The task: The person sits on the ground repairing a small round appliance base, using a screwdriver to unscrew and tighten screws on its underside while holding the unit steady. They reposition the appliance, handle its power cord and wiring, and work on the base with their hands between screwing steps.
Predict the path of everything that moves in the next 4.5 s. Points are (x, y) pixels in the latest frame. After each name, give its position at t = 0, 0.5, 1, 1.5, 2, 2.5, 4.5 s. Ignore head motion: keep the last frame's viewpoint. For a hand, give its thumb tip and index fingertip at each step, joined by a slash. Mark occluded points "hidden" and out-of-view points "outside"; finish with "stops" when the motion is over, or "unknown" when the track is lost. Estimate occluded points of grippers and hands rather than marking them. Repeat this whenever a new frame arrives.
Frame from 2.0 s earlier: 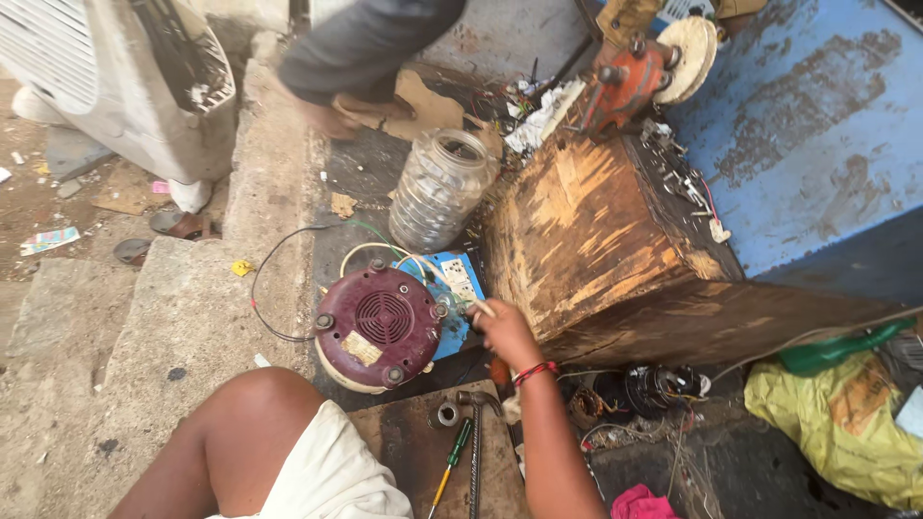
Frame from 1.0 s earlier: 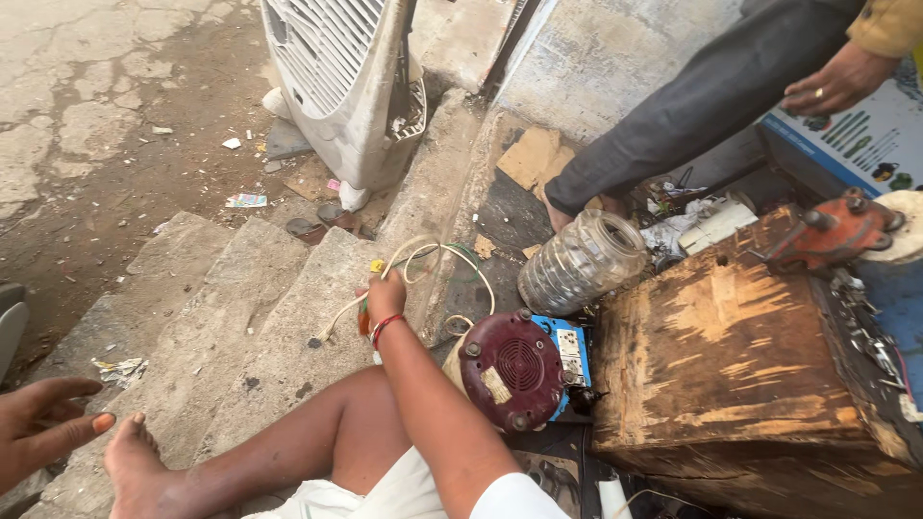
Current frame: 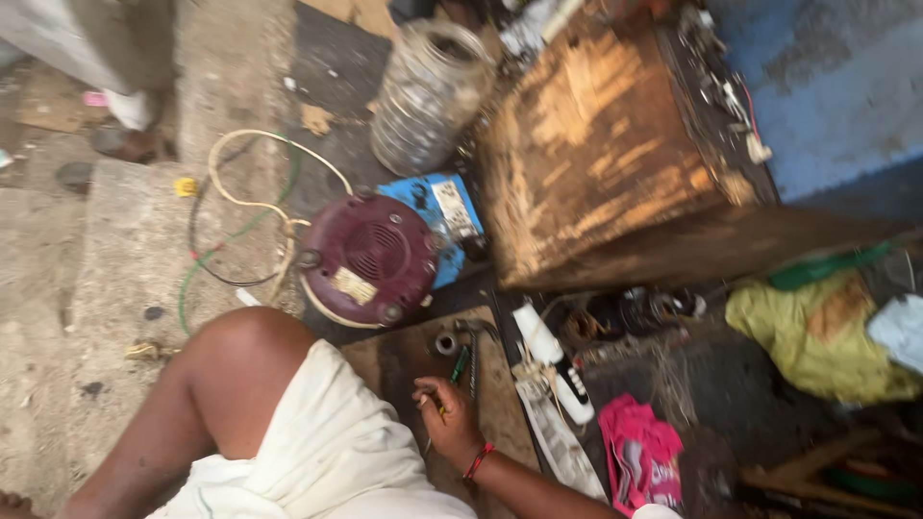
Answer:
right hand: (424, 394)/(419, 378) (449, 371)/(485, 344) (456, 368)/(472, 334) (452, 367)/(469, 333) (459, 362)/(477, 330) (459, 345)/(478, 318) (656, 133)/(661, 118)

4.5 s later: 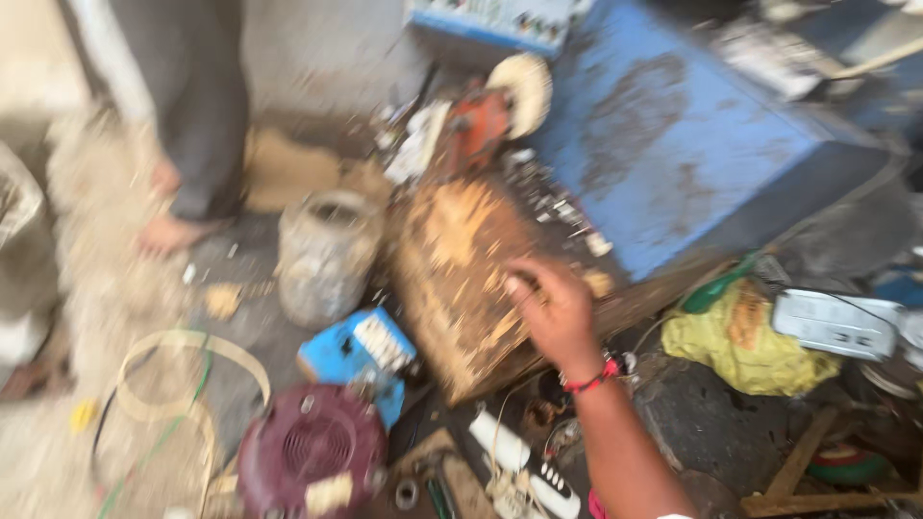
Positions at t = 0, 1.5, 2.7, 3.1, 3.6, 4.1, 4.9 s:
round maroon appliance base: hidden (300, 499) (311, 463) (317, 456) (316, 461) (313, 463) (312, 467)
green-handled screwdriver: (440, 500) (440, 500) (440, 500) (425, 516) (519, 390) (451, 407) (403, 442)
screwdriver shaft with yellow sleeve: outside outside outside (457, 518) (465, 440) (408, 439) (398, 451)
right hand: (512, 282)/(512, 268) (448, 474)/(442, 465) (450, 496)/(448, 483) outside/(432, 510) (508, 407)/(511, 384) (438, 419)/(444, 390) (391, 457)/(396, 418)

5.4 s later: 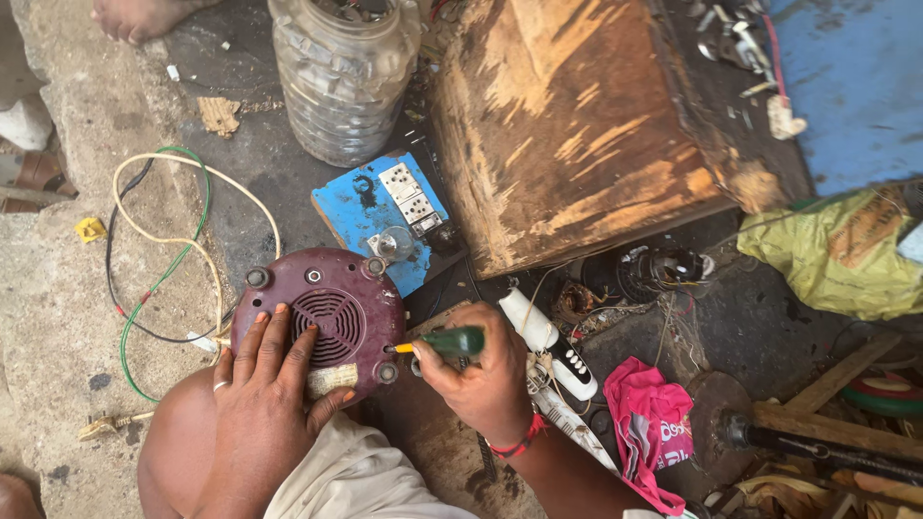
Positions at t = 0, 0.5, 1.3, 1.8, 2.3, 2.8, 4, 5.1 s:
round maroon appliance base: (319, 326) (321, 322) (321, 315) (321, 318) (320, 318) (320, 316) (320, 318) (277, 370)
green-handled screwdriver: (448, 343) (440, 325) (425, 338) (412, 327) (420, 343) (418, 348) (412, 344) (473, 325)
screwdriver shaft with yellow sleeve: (402, 347) (400, 351) (398, 353) (397, 353) (396, 358) (397, 363) (391, 355) (402, 377)
left hand: (353, 394)/(310, 326) (353, 387)/(313, 316) (355, 381)/(314, 310) (354, 382)/(315, 309) (354, 381)/(314, 308) (353, 380)/(314, 309) (354, 381)/(315, 309) (387, 431)/(373, 379)
right hand: (415, 345)/(454, 322) (417, 347)/(437, 310) (414, 357)/(447, 325) (422, 352)/(420, 330) (406, 367)/(439, 335) (407, 380)/(433, 340) (398, 362)/(449, 328) (484, 322)/(485, 314)

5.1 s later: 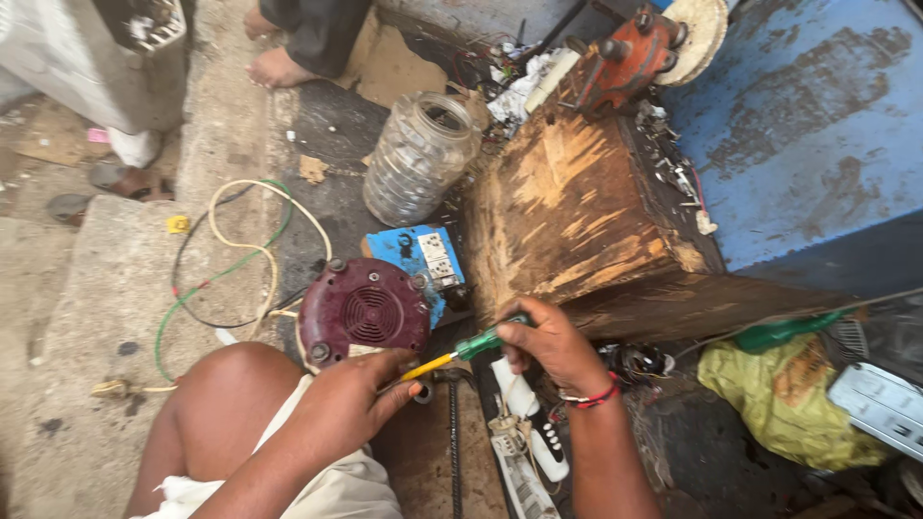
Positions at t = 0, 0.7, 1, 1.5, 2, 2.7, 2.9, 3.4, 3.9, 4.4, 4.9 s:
green-handled screwdriver: (487, 340) (446, 313) (310, 376) (314, 367) (314, 363) (325, 367) (319, 367) (326, 327) (318, 351) (444, 372) (535, 357)
screwdriver shaft with yellow sleeve: (425, 368) (227, 344) (148, 331) (142, 341) (204, 352) (236, 358) (237, 355) (255, 320) (239, 343) (362, 356) (474, 347)
left hand: (417, 390)/(410, 354) (222, 373)/(245, 368) (153, 343)/(175, 327) (142, 350)/(161, 329) (213, 359)/(228, 340) (265, 370)/(273, 352) (268, 367)/(278, 354) (199, 313)/(227, 294) (201, 334)/(243, 336) (307, 357)/(332, 349) (391, 389)/(370, 307)
right hand: (503, 326)/(502, 326) (475, 303)/(465, 298) (348, 360)/(334, 361) (351, 353)/(330, 358) (352, 354)/(332, 355) (358, 365)/(332, 356) (357, 366)/(332, 358) (351, 310)/(326, 302) (348, 353)/(332, 337) (460, 384)/(459, 363) (536, 368)/(545, 346)

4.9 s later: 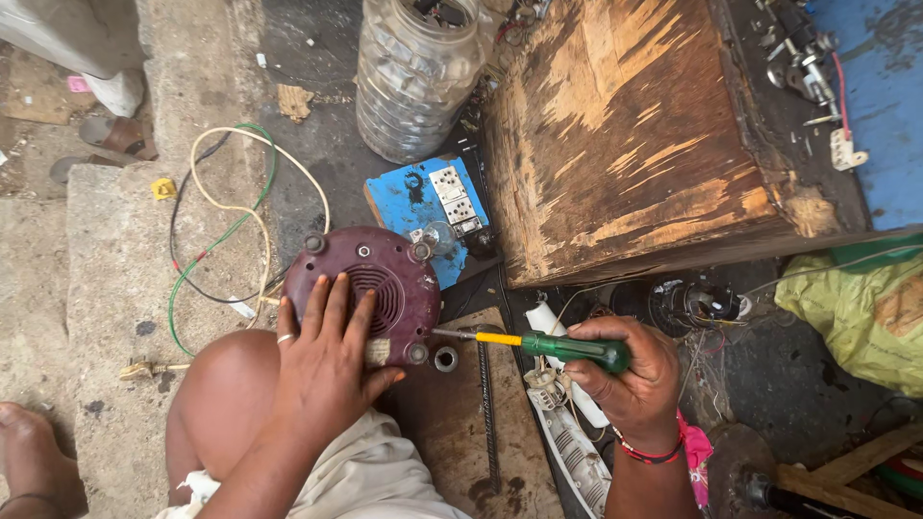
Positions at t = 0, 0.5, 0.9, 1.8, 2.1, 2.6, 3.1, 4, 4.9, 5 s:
round maroon appliance base: (362, 296) (363, 294) (362, 294) (362, 295) (363, 295) (360, 295) (356, 298) (350, 301) (346, 307) (347, 309)
green-handled screwdriver: (570, 349) (539, 324) (508, 332) (474, 353) (476, 337) (458, 332) (467, 325) (474, 330) (453, 325) (445, 326)
screwdriver shaft with yellow sleeve: (490, 337) (471, 312) (454, 312) (433, 330) (432, 329) (431, 333) (431, 332) hidden hidden hidden
left hand: (402, 375)/(366, 284) (404, 374)/(362, 296) (404, 377)/(364, 299) (404, 380)/(370, 292) (405, 379)/(373, 291) (406, 377)/(376, 290) (412, 369)/(387, 293) (469, 338)/(453, 318) (465, 346)/(451, 315) (460, 342)/(447, 314)
right hand: (570, 367)/(584, 332) (532, 364)/(543, 310) (491, 376)/(506, 322) (457, 392)/(475, 343) (460, 370)/(475, 329) (474, 362)/(483, 337) (456, 340)/(491, 317) (472, 354)/(503, 320) (438, 341)/(471, 325) (429, 344)/(460, 327)

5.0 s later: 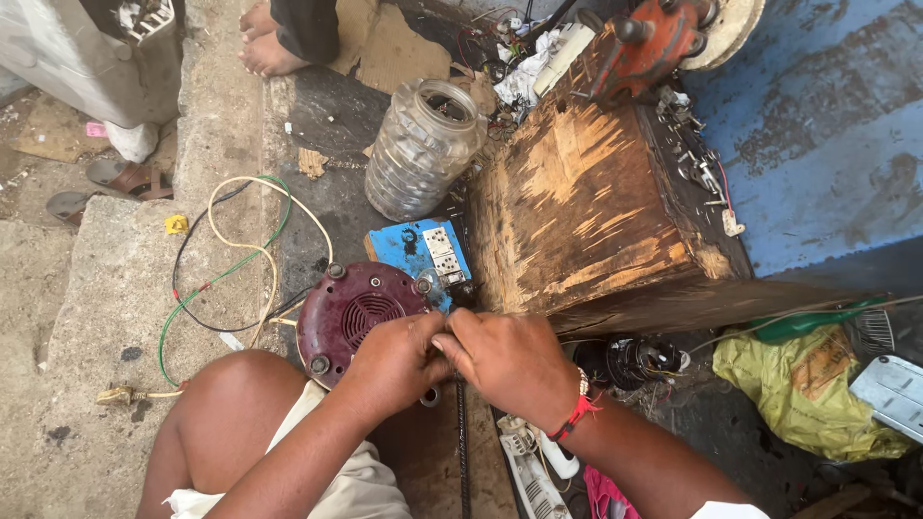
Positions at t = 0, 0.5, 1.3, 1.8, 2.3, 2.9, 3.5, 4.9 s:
green-handled screwdriver: (451, 334) (463, 335) (466, 339) (461, 336) (456, 349) (462, 346) (464, 344) (470, 341)
left hand: (454, 361)/(445, 336) (461, 363)/(459, 327) (459, 362)/(456, 328) (455, 363)/(454, 325) (455, 367)/(457, 338) (454, 362)/(447, 340) (457, 362)/(451, 334) (375, 308)/(336, 262)
right hand: (438, 348)/(462, 336) (453, 346)/(487, 332) (452, 350)/(487, 334) (456, 346)/(493, 328) (451, 371)/(472, 339) (466, 371)/(473, 326) (458, 368)/(482, 332) (466, 359)/(477, 323)

